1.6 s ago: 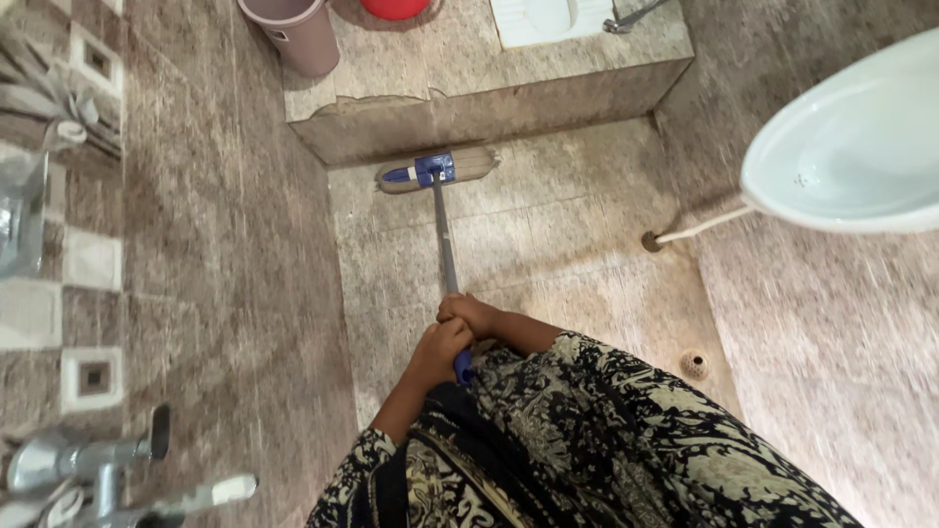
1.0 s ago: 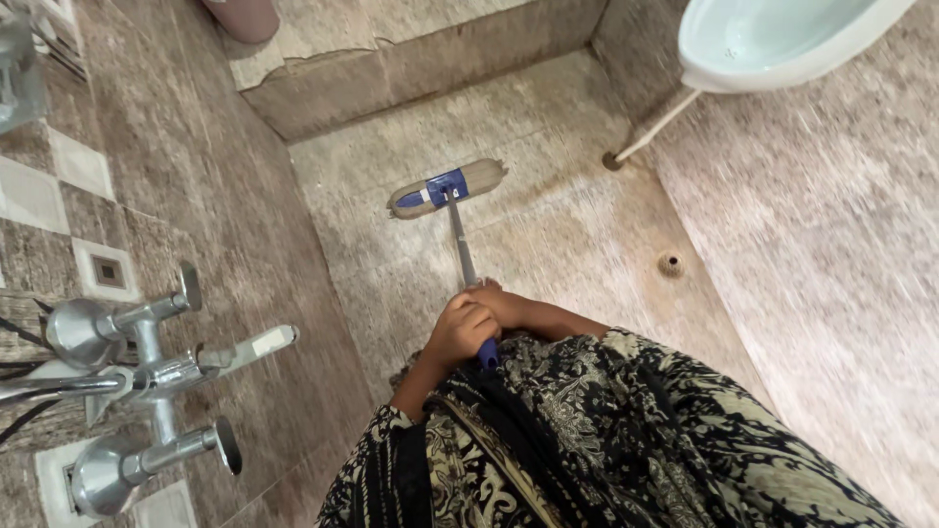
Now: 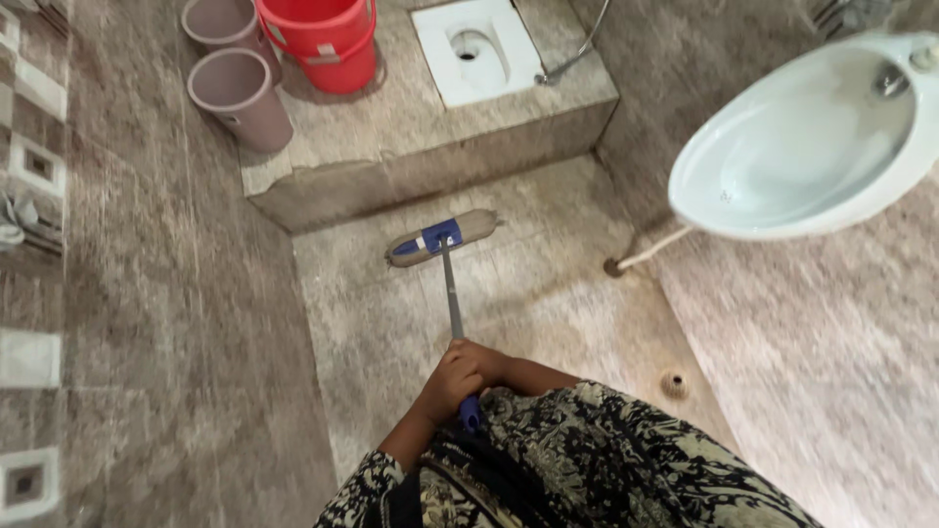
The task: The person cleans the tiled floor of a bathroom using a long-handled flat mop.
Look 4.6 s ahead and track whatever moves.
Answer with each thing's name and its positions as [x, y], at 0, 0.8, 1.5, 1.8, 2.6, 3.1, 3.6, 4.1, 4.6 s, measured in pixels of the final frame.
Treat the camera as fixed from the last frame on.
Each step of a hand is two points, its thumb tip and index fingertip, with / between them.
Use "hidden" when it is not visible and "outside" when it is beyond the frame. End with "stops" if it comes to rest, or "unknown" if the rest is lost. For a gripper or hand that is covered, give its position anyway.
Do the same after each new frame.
long-handled flat mop with blue head: [450, 287] [452, 313] [481, 374] [499, 302] [523, 240] [510, 309] [512, 315] [555, 214] [578, 175]
left hand: [487, 391]/[474, 388] [478, 427]/[468, 418] [492, 512]/[479, 499] [512, 413]/[498, 411] [541, 354]/[535, 338] [513, 413]/[499, 406] [489, 423]/[482, 407] [531, 295]/[526, 285] [562, 264]/[558, 253]
right hand: [460, 395]/[448, 377] [453, 397]/[444, 381] [466, 458]/[465, 451] [474, 397]/[469, 385] [510, 334]/[504, 326] [487, 388]/[489, 374] [468, 409]/[480, 403] [502, 307]/[499, 297] [531, 271]/[531, 264]

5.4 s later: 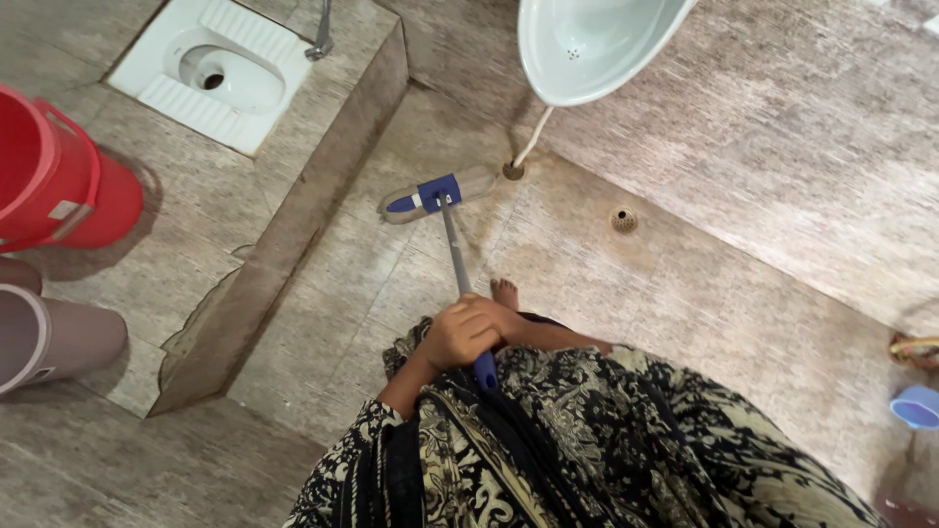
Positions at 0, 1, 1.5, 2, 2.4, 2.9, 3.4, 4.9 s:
long-handled flat mop with blue head: [455, 246] [457, 135] [440, 161] [420, 229] [430, 202] [467, 142] [463, 143] [528, 322]
left hand: [497, 334]/[488, 335] [482, 241]/[474, 231] [455, 262]/[454, 250] [405, 342]/[410, 332] [421, 313]/[418, 301] [466, 232]/[460, 225] [462, 227]/[457, 216] [496, 440]/[495, 419]
right hand: [468, 322]/[464, 318] [445, 252]/[446, 245] [429, 260]/[429, 248] [396, 340]/[403, 312] [407, 314]/[412, 290] [436, 265]/[439, 246] [426, 247]/[434, 234] [448, 389]/[455, 385]

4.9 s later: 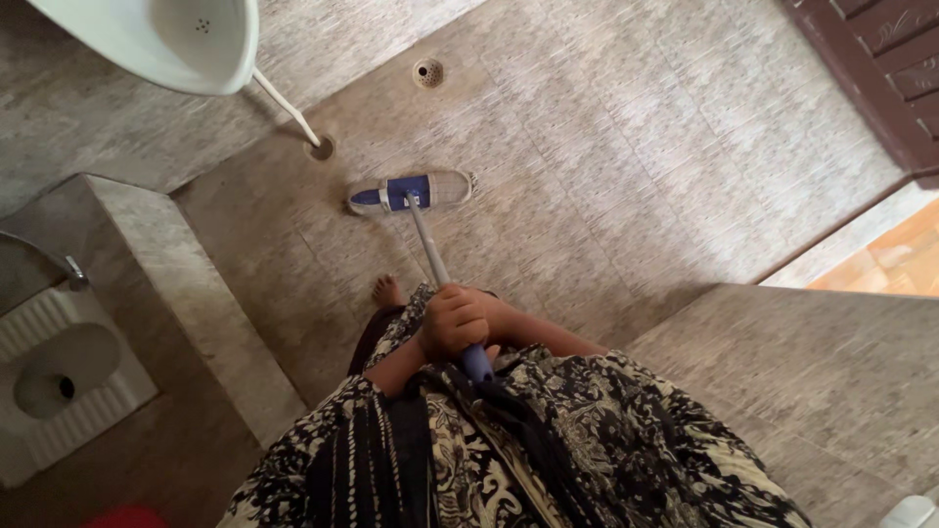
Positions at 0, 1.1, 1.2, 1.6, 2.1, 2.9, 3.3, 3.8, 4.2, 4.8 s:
long-handled flat mop with blue head: [427, 242] [379, 263] [389, 276] [409, 268] [381, 179] [394, 128] [473, 194] [548, 208] [548, 124] [541, 27]
left hand: [495, 341]/[478, 330] [414, 416]/[410, 402] [432, 432]/[429, 421] [441, 443]/[453, 425] [409, 325]/[406, 309] [403, 263]/[403, 246] [500, 326]/[497, 312] [518, 349]/[524, 347] [508, 254]/[515, 249] [475, 132]/[478, 116]
right hand: [451, 341]/[454, 332] [377, 360]/[389, 360] [385, 372]/[396, 373] [415, 364]/[427, 362] [382, 280]/[391, 278] [381, 232]/[387, 227] [460, 283]/[469, 280] [500, 308]/[509, 308] [494, 218]/[505, 220] [468, 123]/[474, 126]

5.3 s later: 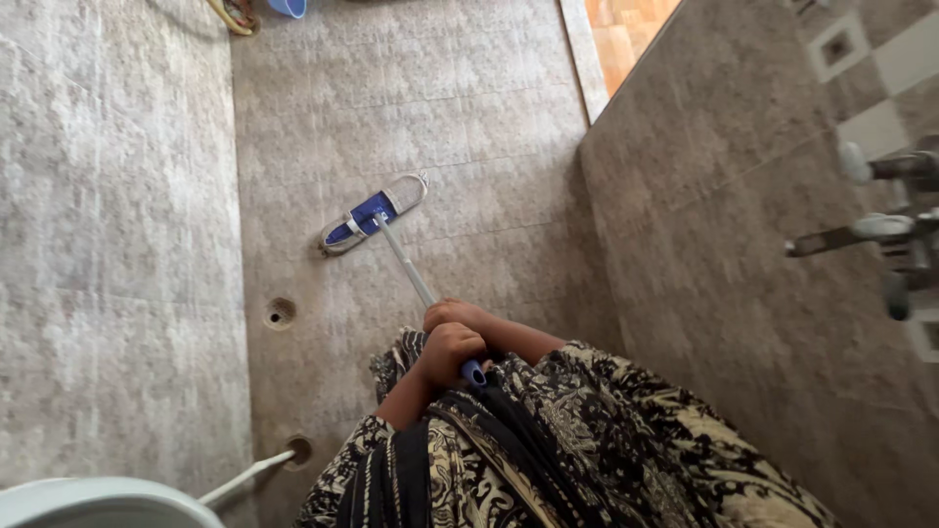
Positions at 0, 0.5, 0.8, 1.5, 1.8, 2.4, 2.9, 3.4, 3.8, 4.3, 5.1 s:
long-handled flat mop with blue head: [406, 264] [494, 293] [467, 269] [368, 191] [366, 155] [379, 56] [341, 49] [307, 64] [339, 22] outside [352, 29]
left hand: [491, 365]/[477, 358] [556, 414]/[557, 402] [533, 395]/[532, 386] [385, 317]/[383, 302] [371, 287]/[375, 266] [377, 164]/[373, 150] [325, 145]/[324, 134] [270, 156]/[269, 146] [298, 107]/[297, 97] [334, 44]/[331, 31] [268, 79]/[272, 73]
right hand: [443, 347]/[442, 340] [533, 391]/[536, 382] [499, 367]/[505, 360] [378, 286]/[385, 282] [372, 260]/[381, 258] [369, 161]/[375, 158] [326, 143]/[335, 141] [288, 155]/[294, 159] [309, 111]/[317, 116] [335, 61]/[342, 63] [317, 92]/[317, 98]

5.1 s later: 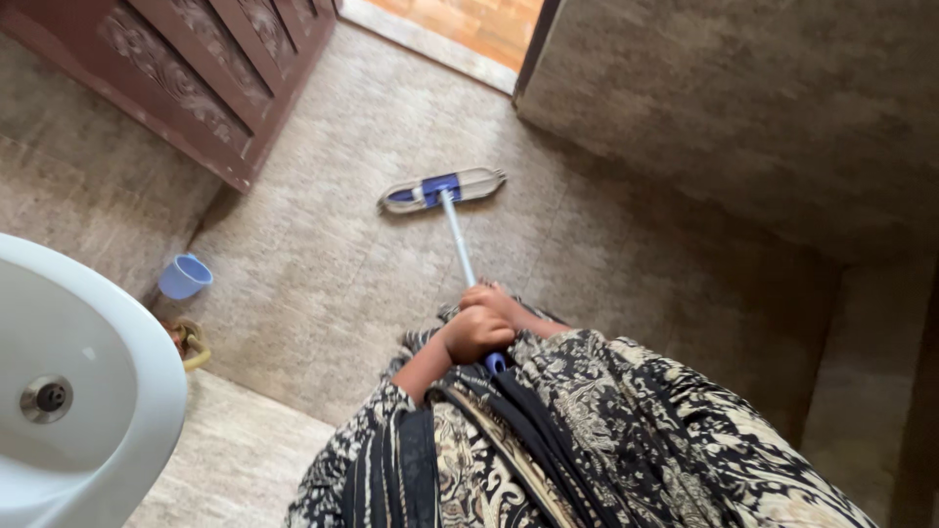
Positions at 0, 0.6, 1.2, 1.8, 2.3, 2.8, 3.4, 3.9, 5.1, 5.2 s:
long-handled flat mop with blue head: [458, 239] [459, 170] [444, 85] [371, 41] outside outside outside [371, 12] [410, 45] [402, 14]
left hand: [503, 348]/[502, 341] [465, 290]/[469, 285] [432, 197]/[437, 189] [325, 122]/[325, 116] [305, 84]/[307, 73] outside outside outside outside outside
right hand: [466, 309]/[464, 313] [441, 261]/[447, 260] [420, 177]/[425, 175] [338, 119]/[346, 120] [325, 74]/[332, 76] outside outside [310, 29]/[323, 36] [381, 69]/[393, 75] [375, 52]/[387, 59]

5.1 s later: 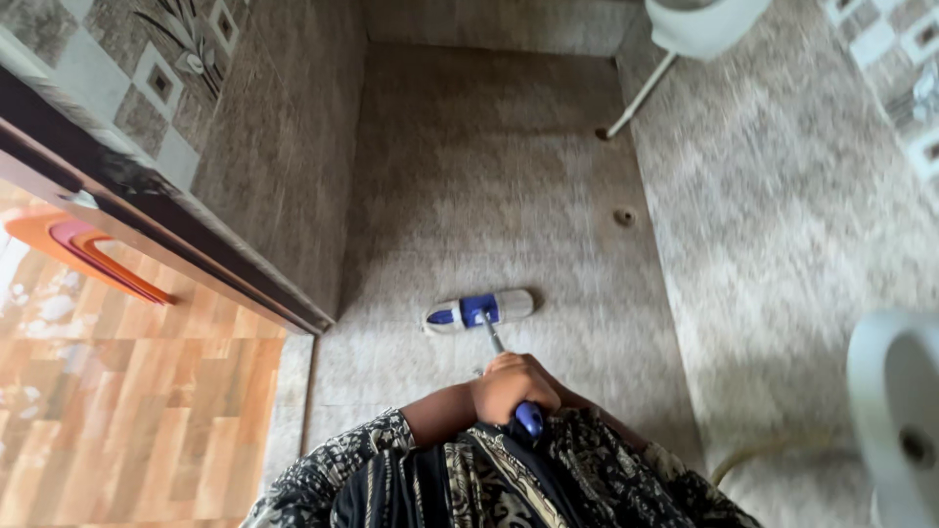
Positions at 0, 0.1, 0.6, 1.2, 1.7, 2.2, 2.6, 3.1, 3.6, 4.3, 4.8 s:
long-handled flat mop with blue head: [494, 337] [477, 352] [432, 380] [462, 333] [496, 296] [476, 320] [444, 361] [466, 329] [480, 293] [429, 350] [447, 328]
left hand: [541, 414]/[532, 416] [508, 447]/[501, 436] [434, 524]/[436, 514] [464, 461]/[469, 454] [516, 391]/[514, 382] [485, 447]/[481, 426] [447, 500]/[435, 484] [467, 451]/[468, 438] [486, 400]/[485, 382] [439, 480]/[427, 467] [453, 453]/[450, 436]
right hand: [489, 385]/[483, 375] [474, 399]/[469, 389] [416, 450]/[411, 435] [437, 408]/[432, 395] [475, 357]/[469, 347] [459, 380]/[457, 365] [434, 450]/[428, 428] [449, 408]/[445, 396] [471, 345]/[463, 352] [418, 433]/[427, 406] [425, 421]/[426, 405]

